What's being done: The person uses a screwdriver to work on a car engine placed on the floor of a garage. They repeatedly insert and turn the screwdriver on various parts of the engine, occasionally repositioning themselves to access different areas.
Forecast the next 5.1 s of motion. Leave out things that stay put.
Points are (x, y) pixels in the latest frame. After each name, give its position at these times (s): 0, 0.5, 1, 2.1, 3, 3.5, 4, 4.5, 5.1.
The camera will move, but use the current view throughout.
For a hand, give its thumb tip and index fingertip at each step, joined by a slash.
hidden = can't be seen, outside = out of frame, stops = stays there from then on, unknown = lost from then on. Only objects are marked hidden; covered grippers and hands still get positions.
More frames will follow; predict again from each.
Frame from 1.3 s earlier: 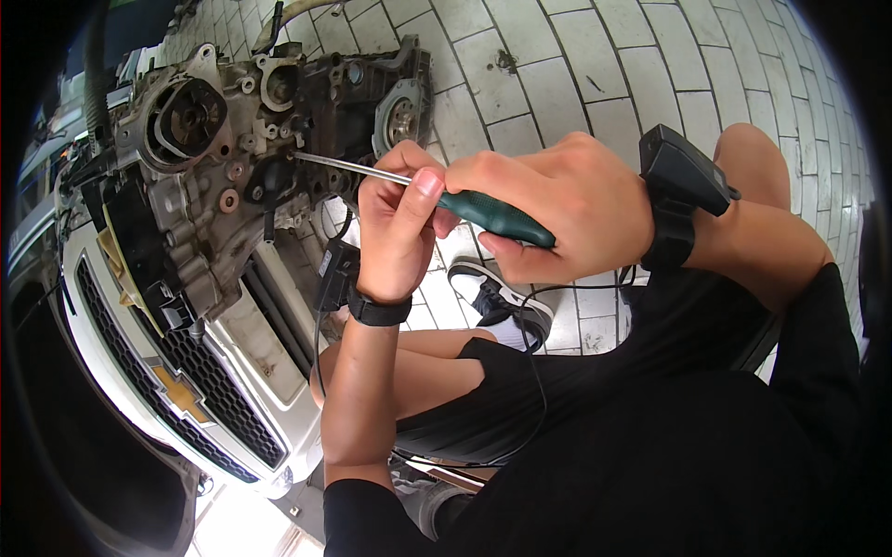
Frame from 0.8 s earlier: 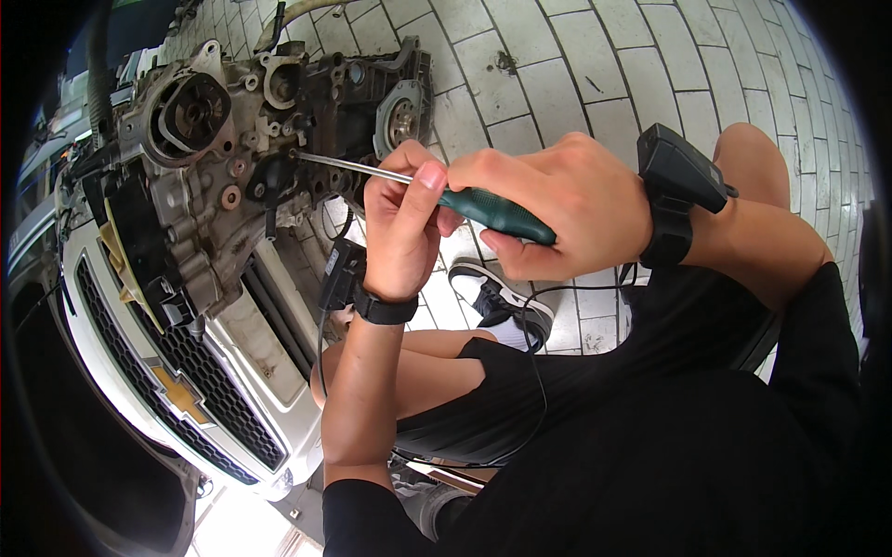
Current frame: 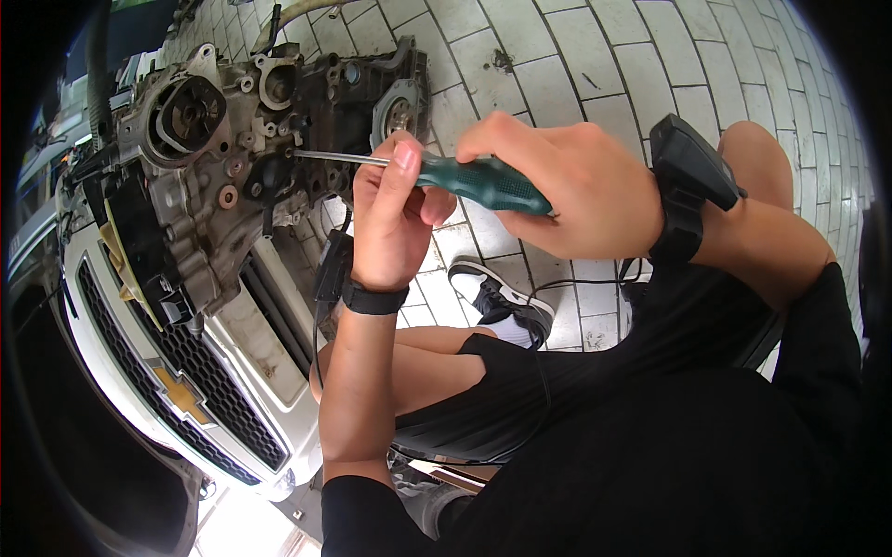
green-handled screwdriver: (429, 170) (440, 170) (457, 173) (446, 167) (453, 168) (435, 152) (438, 141) (431, 127) (440, 144)
left hand: (404, 142)/(429, 159) (424, 150)/(434, 165) (439, 152)/(452, 164) (424, 155)/(446, 151) (436, 155)/(448, 161) (452, 149)/(457, 153) (424, 132)/(444, 125) (424, 128)/(440, 110) (425, 127)/(442, 132)
right hand: (491, 202)/(477, 160) (489, 204)/(485, 157) (500, 207)/(500, 173) (482, 193)/(491, 168) (485, 190)/(505, 174) (495, 183)/(517, 169) (479, 174)/(477, 138) (479, 161)/(468, 113) (477, 170)/(469, 128)

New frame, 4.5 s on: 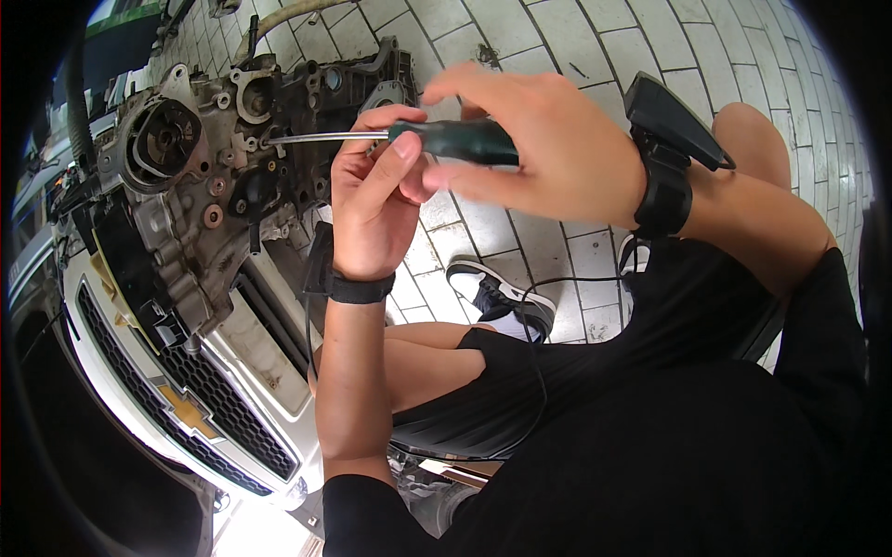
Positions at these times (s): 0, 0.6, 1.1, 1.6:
green-handled screwdriver: (410, 131) (420, 149) (420, 143) (407, 141)
left hand: (403, 133)/(418, 113) (404, 132)/(422, 135) (401, 141)/(430, 115) (381, 139)/(415, 118)
right hand: (462, 162)/(447, 114) (459, 172)/(446, 130) (483, 167)/(469, 127) (467, 169)/(455, 129)

